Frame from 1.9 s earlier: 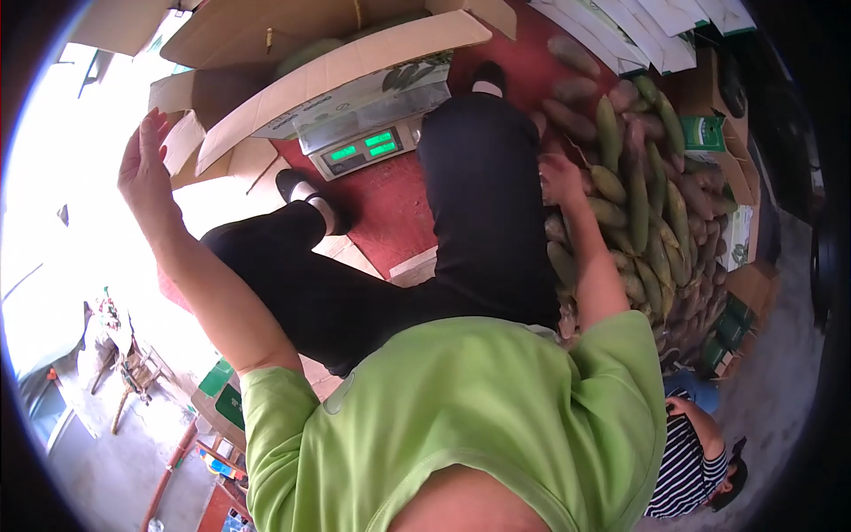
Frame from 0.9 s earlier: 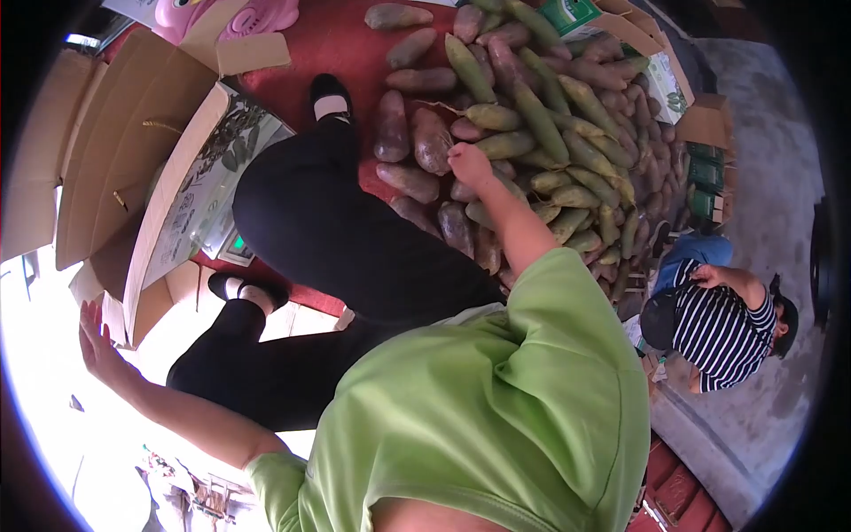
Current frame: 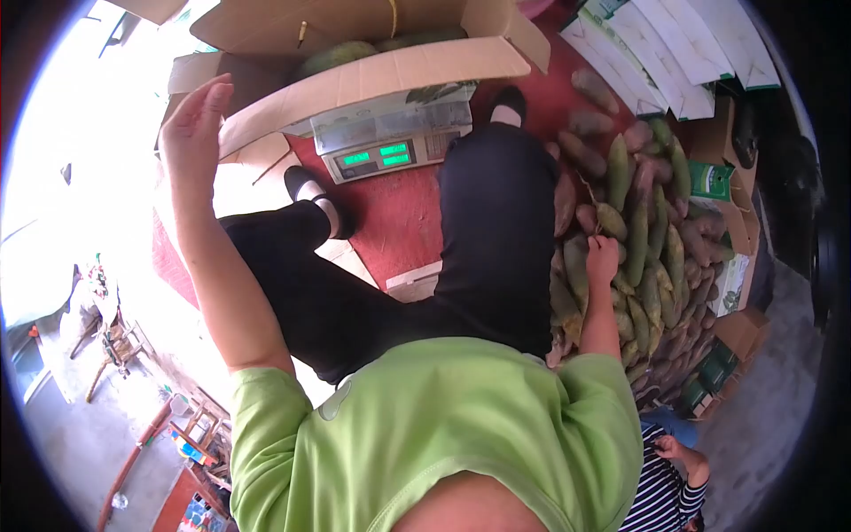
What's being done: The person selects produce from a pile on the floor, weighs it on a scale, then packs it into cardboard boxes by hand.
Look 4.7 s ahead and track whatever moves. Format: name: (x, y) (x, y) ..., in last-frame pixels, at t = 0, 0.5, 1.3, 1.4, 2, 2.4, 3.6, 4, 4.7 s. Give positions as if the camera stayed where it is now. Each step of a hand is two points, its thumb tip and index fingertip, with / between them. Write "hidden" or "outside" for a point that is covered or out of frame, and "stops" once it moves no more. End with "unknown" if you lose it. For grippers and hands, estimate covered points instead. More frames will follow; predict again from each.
green and white cardboard box: (372, 73) (354, 53) (347, 57) (353, 52) (353, 52) (353, 52) (302, 50) (280, 73) (165, 320)
short green radish: (612, 221) (646, 188) (426, 15) hidden hidden hidden hidden hidden hidden
left hand: (222, 87)/(224, 80) (302, 143)/(314, 97) (294, 136)/(302, 97) (272, 114)/(271, 85) (129, 129)/(135, 117) (182, 173)/(190, 166) (305, 127)/(298, 88) (256, 123)/(260, 118) (176, 376)/(177, 374)
right hand: (591, 239)/(596, 239) (688, 199)/(684, 189) outside outside (556, 105)/(548, 101) (526, 107)/(520, 99) outside outside (137, 254)/(140, 242)

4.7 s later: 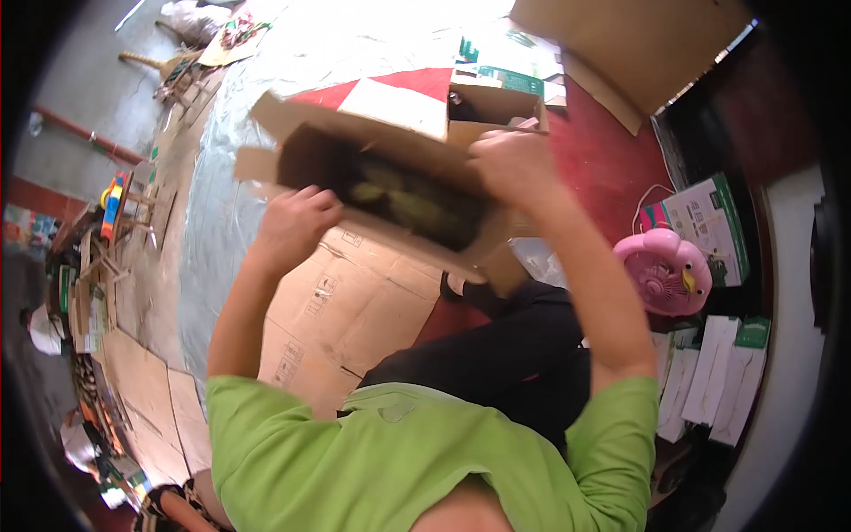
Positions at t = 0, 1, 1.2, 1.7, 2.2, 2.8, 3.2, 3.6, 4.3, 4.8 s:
green and white cardboard box: (392, 193) (351, 332) (351, 332) hidden hidden hidden hidden hidden hidden hidden
green and white cardboard box: hidden outside outside outside outside (591, 497) (591, 500) (633, 493) (709, 342) (633, 276)
left hand: (330, 221)/(331, 222) (325, 228)/(334, 221) (453, 242)/(465, 238) (638, 365)/(646, 371) (624, 346)/(628, 350) (611, 340)/(614, 342) (602, 332)/(604, 333) (606, 330)/(609, 329) (621, 328)/(628, 325) (574, 314)/(598, 295)
right hand: (477, 160)/(488, 162) (622, 267)/(616, 262) (671, 349)/(668, 344) (699, 386)/(693, 386) (655, 436)/(653, 435) outside outside outside/(619, 529) (726, 418)/(728, 417) (650, 333)/(648, 330)

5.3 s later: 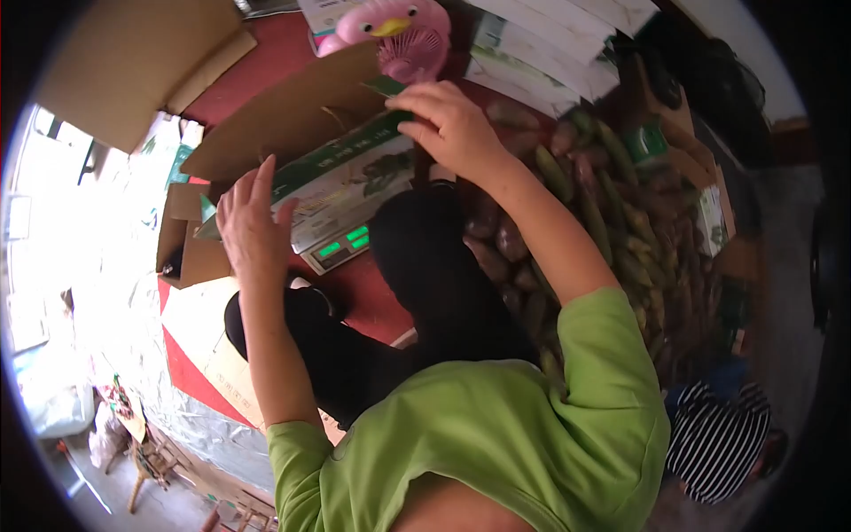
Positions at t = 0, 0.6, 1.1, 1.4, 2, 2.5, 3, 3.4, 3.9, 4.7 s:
green and white cardboard box: (312, 166) (343, 161) (342, 152) (348, 145) (326, 139) (300, 152) (294, 157) (320, 162) (359, 152) (349, 149)
green radish with long root: (568, 215) (568, 215) (568, 215) (578, 221) (563, 172) (524, 79) hidden hidden hidden hidden
long green radish: (594, 216) (594, 216) (594, 216) (594, 216) (594, 216) (594, 216) (594, 216) (594, 216) (594, 216) (580, 185)
left hand: (283, 204)/(269, 158) (290, 200)/(293, 185) (288, 203)/(293, 186) (290, 201)/(294, 184) (289, 203)/(296, 186) (288, 199)/(296, 190) (291, 199)/(297, 188) (293, 196)/(297, 187) (292, 199)/(297, 188) (284, 200)/(291, 183)
right hand: (405, 128)/(396, 103) (486, 269)/(482, 265) (532, 205)/(536, 195) (541, 212)/(543, 201) (567, 201)/(568, 201) (588, 63)/(578, 56) (261, 163)/(268, 160) (264, 148)/(260, 142) (510, 190)/(508, 186) (579, 196)/(586, 183)

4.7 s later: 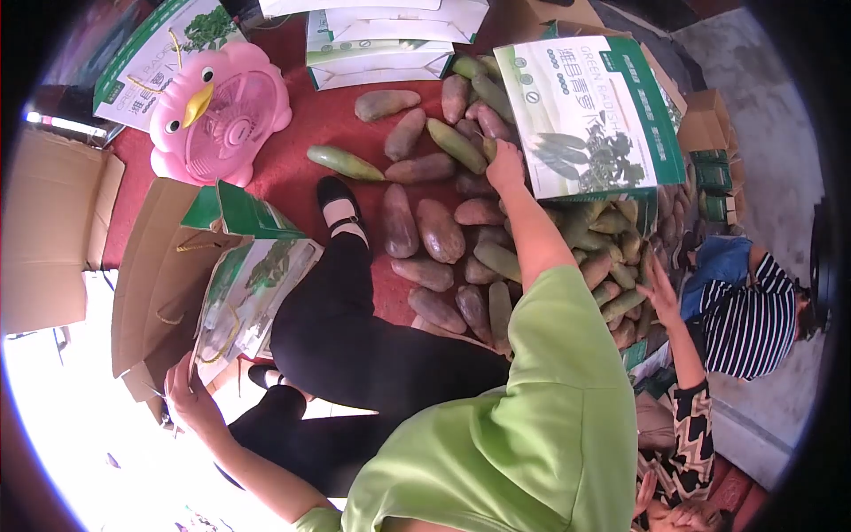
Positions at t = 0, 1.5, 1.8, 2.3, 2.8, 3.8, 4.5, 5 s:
green and white cardboard box: (213, 286) (178, 337) (183, 342) (188, 322) (196, 288) (169, 315) (179, 339) (185, 317)
long green radish: (492, 150) (162, 184) (188, 304) (231, 257) stops
pale green radish: (346, 162) (346, 162) (346, 162) (346, 162) (332, 160) (292, 117) (152, 343) hidden
right hand: (497, 163)/(499, 143) (108, 302)/(44, 240) (187, 329)/(160, 325) (205, 148)/(205, 129) (360, 172)/(363, 150) (324, 150)/(325, 113) (180, 331)/(159, 308) (186, 363)/(169, 349)

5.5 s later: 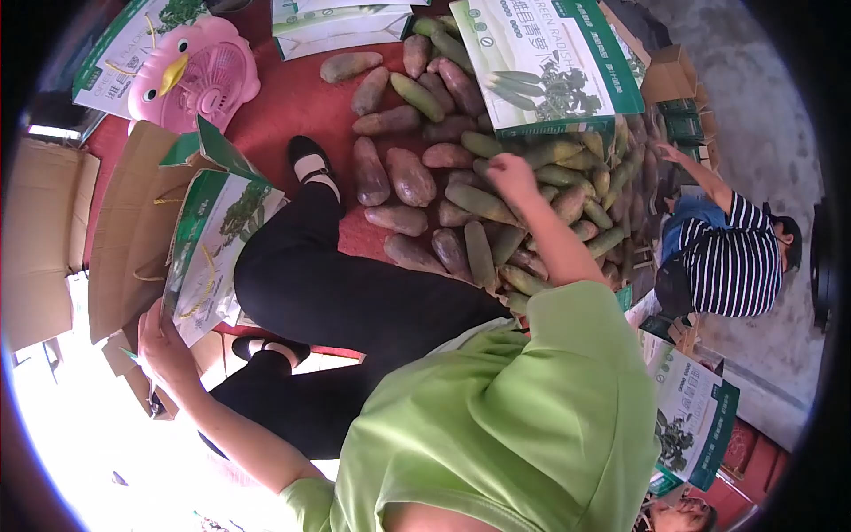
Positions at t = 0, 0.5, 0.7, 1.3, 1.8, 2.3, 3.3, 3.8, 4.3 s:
green and white cardboard box: (186, 239) (184, 235) (177, 246) (149, 269) (150, 283) (156, 273) (185, 229) (172, 230) (155, 251)
dark green radish: (495, 188) (500, 183) (494, 176) (393, 143) hidden hidden hidden hidden hidden
slender green radish: (418, 97) (418, 97) (418, 97) (418, 97) (418, 97) (418, 97) (409, 87) (412, 90) (399, 106)
right hand: (489, 171)/(492, 162) (503, 188)/(521, 180) (498, 195)/(519, 181) (424, 166)/(422, 142) (102, 270)/(80, 238) (115, 278)/(103, 245) (418, 105)/(430, 89) (416, 105)/(426, 89) (399, 114)/(397, 106)

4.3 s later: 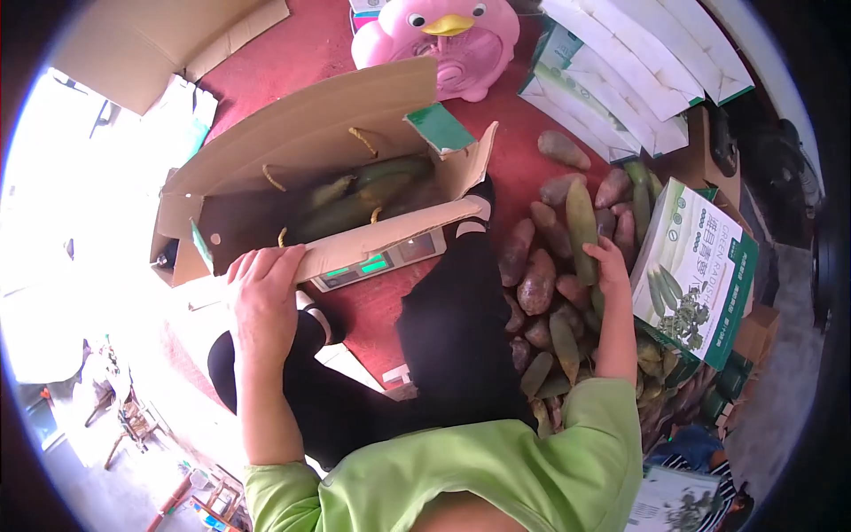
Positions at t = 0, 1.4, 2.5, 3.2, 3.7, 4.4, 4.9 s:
green and white cardboard box: (332, 193) (345, 217) (325, 208) (308, 211) (310, 211) (342, 215) (371, 223)
slender green radish: (581, 229) hidden (335, 191) (335, 191) (335, 191) (335, 191) hidden
thick green radish: (565, 343) (565, 343) (564, 330) (562, 306) (499, 98) hidden hidden
left hand: (290, 274)/(298, 248) (291, 266)/(298, 250) (290, 289)/(301, 264) (291, 303)/(293, 272) (287, 298)/(294, 270) (288, 286)/(297, 264) (281, 274)/(280, 245)
right hand: (586, 247)/(586, 235) (545, 216)/(547, 168) (558, 359)/(582, 338) (560, 312)/(564, 302) (491, 227)/(463, 36) (495, 239)/(506, 156) (532, 357)/(537, 350)

